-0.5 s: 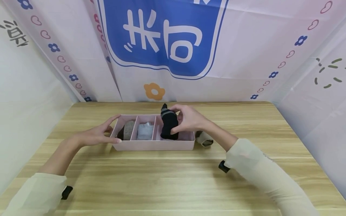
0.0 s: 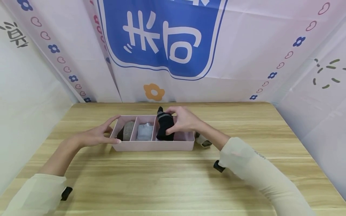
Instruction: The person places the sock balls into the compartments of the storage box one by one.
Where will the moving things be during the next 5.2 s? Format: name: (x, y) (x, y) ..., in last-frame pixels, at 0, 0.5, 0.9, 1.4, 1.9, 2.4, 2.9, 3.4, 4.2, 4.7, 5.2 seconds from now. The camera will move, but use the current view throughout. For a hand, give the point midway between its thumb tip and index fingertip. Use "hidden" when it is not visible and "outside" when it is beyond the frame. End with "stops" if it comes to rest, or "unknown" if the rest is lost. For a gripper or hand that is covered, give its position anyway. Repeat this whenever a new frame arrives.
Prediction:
right hand: (160, 123) (159, 128) (160, 130) (159, 131) (160, 129) (169, 124) (185, 121) (196, 125) (201, 133) stops

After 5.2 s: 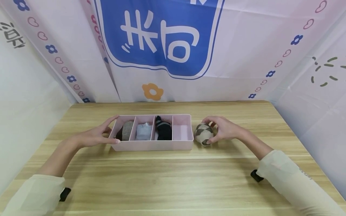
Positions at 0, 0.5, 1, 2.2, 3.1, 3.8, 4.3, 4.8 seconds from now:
beige and brown argyle sock ball: (204, 134) (204, 135) (204, 134) (199, 123) (185, 120) (181, 126) (181, 130) (181, 131)
right hand: (200, 133) (201, 133) (200, 133) (196, 122) (181, 120) (178, 126) (176, 130) (176, 130)

